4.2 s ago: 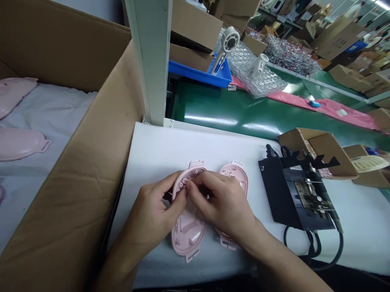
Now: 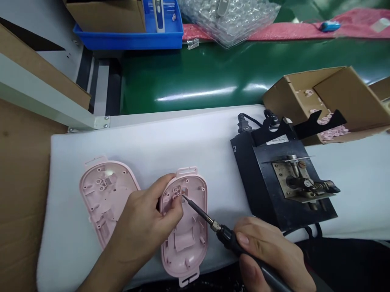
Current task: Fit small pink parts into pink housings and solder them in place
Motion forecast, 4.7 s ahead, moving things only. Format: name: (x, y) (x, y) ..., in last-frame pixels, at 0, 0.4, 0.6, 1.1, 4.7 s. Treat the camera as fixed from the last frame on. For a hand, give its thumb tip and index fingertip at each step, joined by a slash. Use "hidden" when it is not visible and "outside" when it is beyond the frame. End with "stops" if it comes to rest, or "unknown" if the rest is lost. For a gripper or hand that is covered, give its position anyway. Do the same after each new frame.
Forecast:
pink oval housing: (110, 199) (110, 199) (110, 199) (110, 199) (102, 257)
pink oval housing: (185, 227) (184, 226) (185, 226) (185, 227) (169, 228)
black soldering iron: (238, 243) (234, 241) (234, 240) (234, 240) (163, 256)
small pink part: (101, 183) (101, 183) (101, 183) (101, 183) (103, 217)
left hand: (177, 196)/(182, 179) (177, 196)/(182, 180) (177, 196)/(182, 179) (177, 196)/(183, 180) (115, 217)/(123, 198)
right hand: (243, 251)/(237, 242) (241, 244)/(234, 236) (241, 246)/(233, 234) (245, 244)/(231, 233) (160, 251)/(148, 257)

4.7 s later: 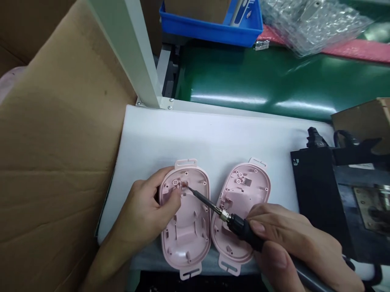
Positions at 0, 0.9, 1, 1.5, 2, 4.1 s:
pink oval housing: (240, 215) (240, 215) (240, 215) (240, 215) (240, 215) (244, 207)
black soldering iron: (256, 237) (239, 233) (239, 233) (238, 235) (239, 234) outside
left hand: (180, 188)/(184, 174) (179, 191)/(183, 186) (178, 190)/(183, 185) (178, 190)/(185, 183) (178, 190)/(185, 180) unknown
right hand: (263, 230)/(251, 232) (244, 225)/(238, 227) (245, 226)/(236, 229) (244, 227)/(234, 228) (246, 226)/(236, 231) outside/(240, 248)

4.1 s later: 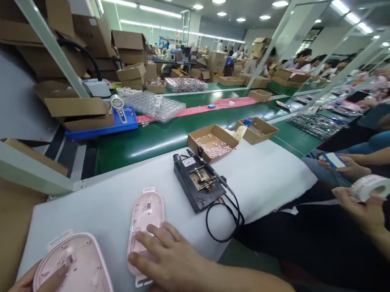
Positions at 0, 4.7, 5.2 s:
pink oval housing: (147, 231) (301, 133) (301, 133)
right hand: outside/(131, 261) (211, 140)/(213, 137) (205, 138)/(206, 137)

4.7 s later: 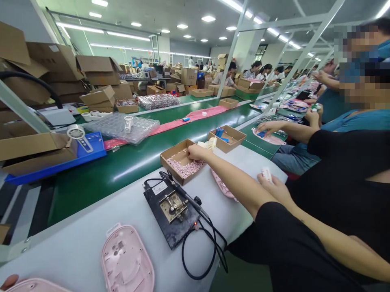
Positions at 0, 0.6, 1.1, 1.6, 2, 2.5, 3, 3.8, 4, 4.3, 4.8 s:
pink oval housing: (127, 261) (127, 261) (127, 261) (127, 261) (127, 261) (126, 286) (129, 285) (127, 290) stops
small pink part: hidden hidden hidden outside (104, 265) (106, 264) (111, 256) hidden hidden hidden hidden
right hand: (186, 159)/(187, 156) (180, 158)/(181, 155) (176, 167)/(178, 163) (118, 262)/(114, 264) (114, 257)/(109, 260) (119, 248)/(113, 244) (125, 244)/(114, 235) outside outside outside outside

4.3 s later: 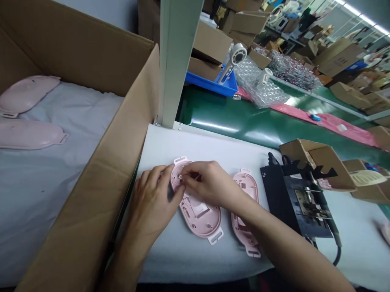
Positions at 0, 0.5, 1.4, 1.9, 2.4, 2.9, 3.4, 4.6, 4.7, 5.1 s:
pink oval housing: (196, 201) (196, 201) (212, 211) (212, 212) (213, 214) (214, 219) (215, 217) (216, 214) stops
black soldering iron: (328, 215) (328, 215) (329, 201) (330, 194) outside (261, 229) (254, 230) (253, 230) (253, 231) (254, 226)
small pink part: (181, 178) (180, 180) hidden hidden hidden (209, 189) stops
left hand: (179, 184)/(177, 166) (177, 182)/(176, 169) (213, 185)/(204, 174) unknown
right hand: (187, 177)/(184, 183) (186, 172)/(185, 160) (319, 187)/(321, 169) (337, 194)/(336, 193) outside (267, 230)/(272, 221) (252, 228)/(256, 217) (252, 224)/(250, 215) (253, 225)/(250, 216) (255, 219)/(251, 212)

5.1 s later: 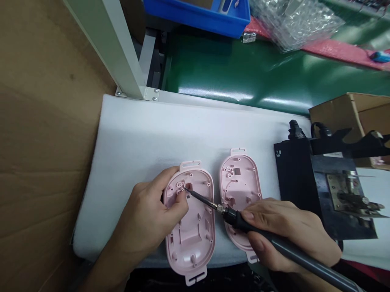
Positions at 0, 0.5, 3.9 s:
pink oval housing: (190, 221) (190, 222) (186, 174)
pink oval housing: (241, 202) (241, 202) (247, 210)
small pink part: (229, 172) (229, 172) (242, 182)
small pink part: (181, 187) (181, 187) (181, 158)
left hand: (180, 191)/(189, 172) (180, 192)/(189, 173) (244, 183)/(245, 163)

